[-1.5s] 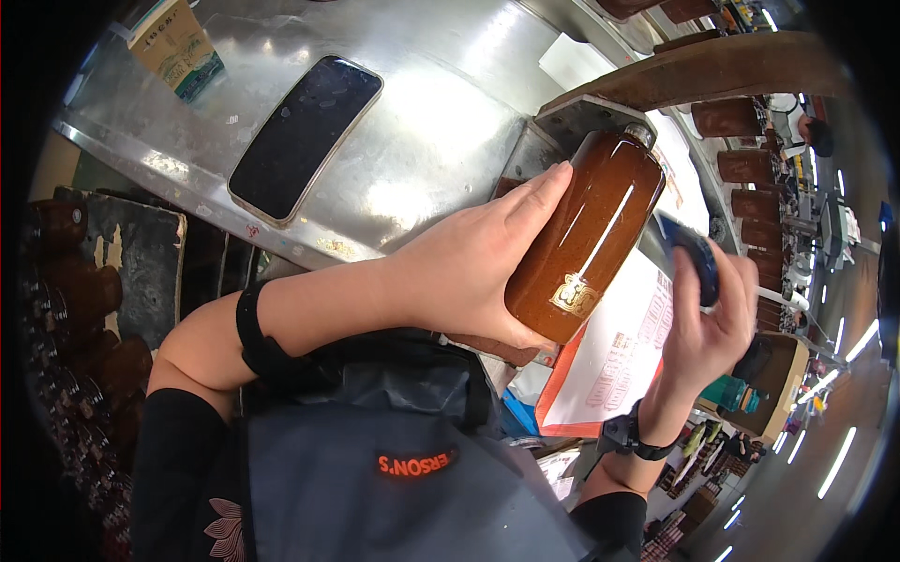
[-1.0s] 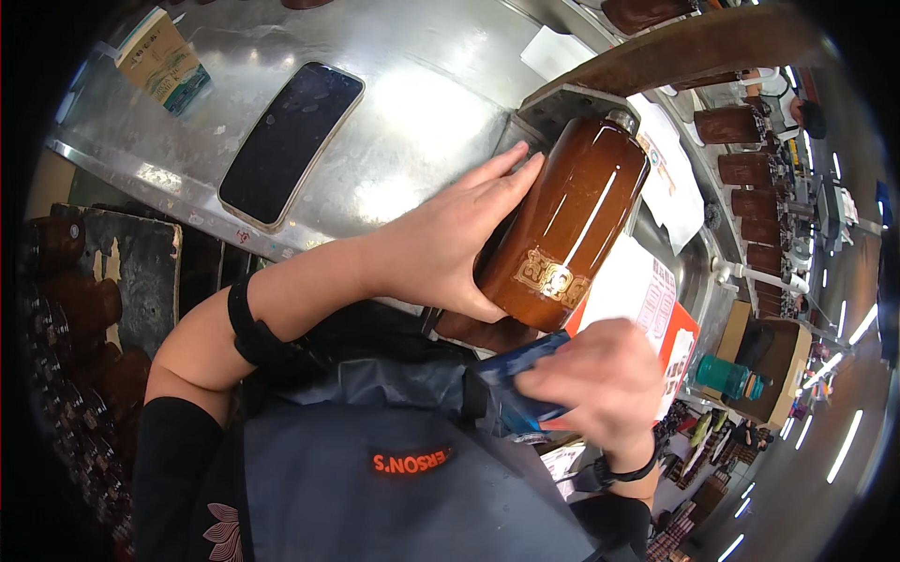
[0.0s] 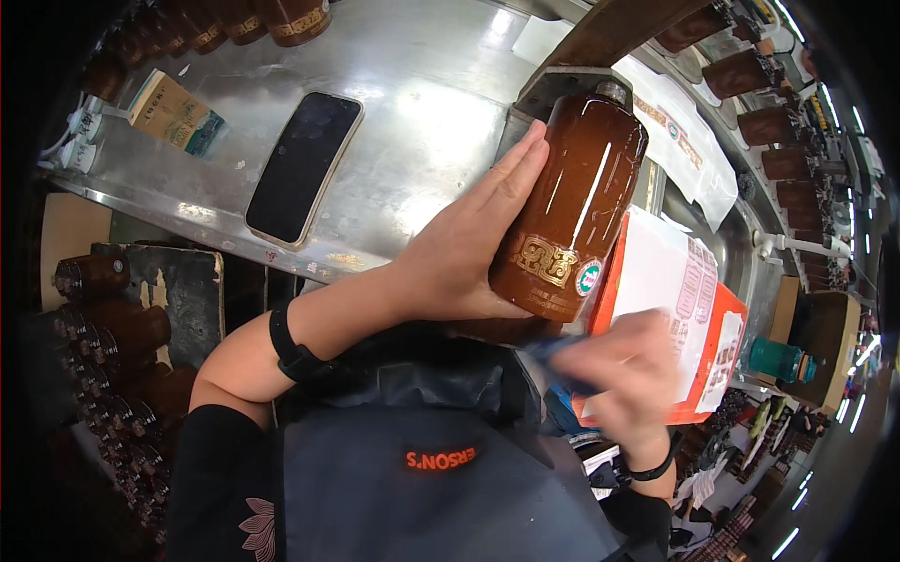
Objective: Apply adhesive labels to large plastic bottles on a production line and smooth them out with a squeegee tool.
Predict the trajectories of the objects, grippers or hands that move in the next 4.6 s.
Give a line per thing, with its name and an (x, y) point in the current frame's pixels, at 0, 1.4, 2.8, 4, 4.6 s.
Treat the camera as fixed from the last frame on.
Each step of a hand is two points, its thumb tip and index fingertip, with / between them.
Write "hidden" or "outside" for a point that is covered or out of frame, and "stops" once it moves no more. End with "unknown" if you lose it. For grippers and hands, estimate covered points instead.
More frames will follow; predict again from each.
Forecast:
large brown bottle: (571, 205) (570, 200) (507, 184) (559, 198) (567, 199)
blue squeegee: (560, 377) (673, 233) hidden (724, 294) (648, 208)
gold character label with red emblem: hidden hidden (717, 360) (679, 276) (597, 195)
left hand: (541, 294)/(549, 139) (532, 298)/(535, 138) (487, 285)/(472, 140) (521, 309)/(539, 133) (587, 247)/(536, 101)
right hand: (572, 385)/(560, 347) (660, 233)/(675, 219) (710, 354)/(719, 354) (696, 265)/(698, 260) (612, 167)/(623, 153)

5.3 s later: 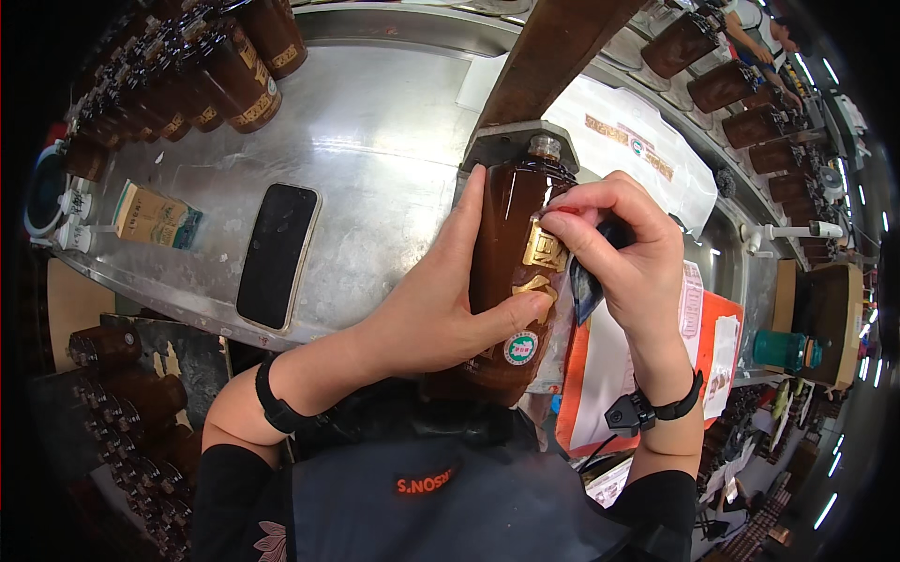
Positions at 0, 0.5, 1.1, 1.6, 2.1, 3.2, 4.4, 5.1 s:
blue squeegee: (593, 270) (592, 270) (599, 307) (599, 282) (601, 211) (579, 296) (576, 301) (607, 236)
gold character label with red emblem: (543, 263) (544, 259) (539, 253) (529, 259) (525, 259) (525, 264) (519, 274) (526, 270)
right hand: (552, 225)/(560, 210) (550, 226)/(559, 203) (574, 236)/(587, 181) (597, 215)/(589, 178) (607, 206)/(602, 158) (553, 222)/(556, 182) (545, 236)/(548, 186) (613, 228)/(616, 187)

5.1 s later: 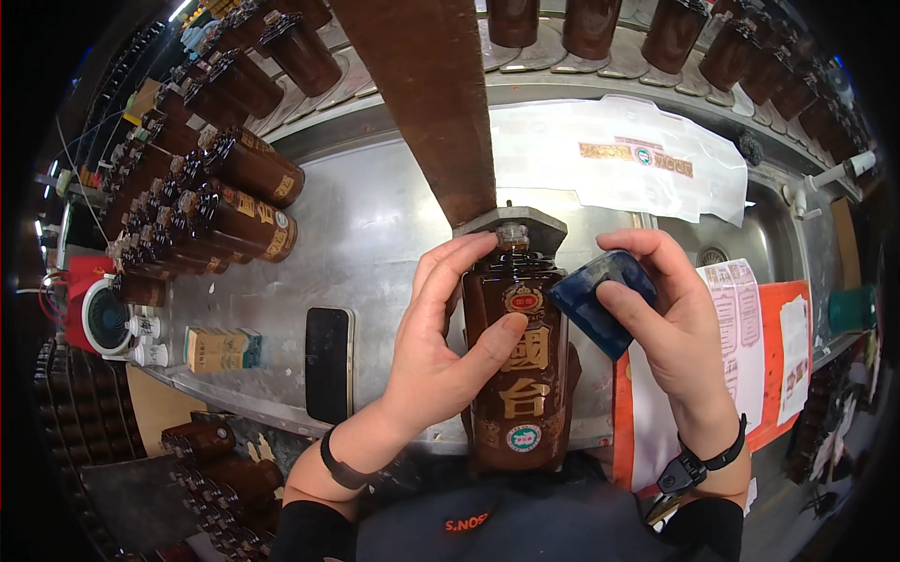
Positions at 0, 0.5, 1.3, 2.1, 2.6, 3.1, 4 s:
blue squeegee: (602, 299) (601, 294) (587, 300) (625, 271) (596, 299) (631, 299) (592, 336)
gold character label with red emblem: (526, 355) (528, 355) (532, 358) (531, 352) (530, 353) (533, 343) (544, 331)
left hand: (518, 322)/(492, 243) (521, 321)/(498, 245) (534, 317)/(509, 249) (526, 290)/(520, 249) (515, 299)/(504, 251) (507, 326)/(478, 255) (523, 349)/(471, 252)
right hand: (606, 291)/(603, 240) (604, 287)/(601, 236) (586, 291)/(576, 238) (627, 253)/(623, 206) (596, 280)/(591, 244) (636, 275)/(635, 246) (599, 347)/(602, 317)

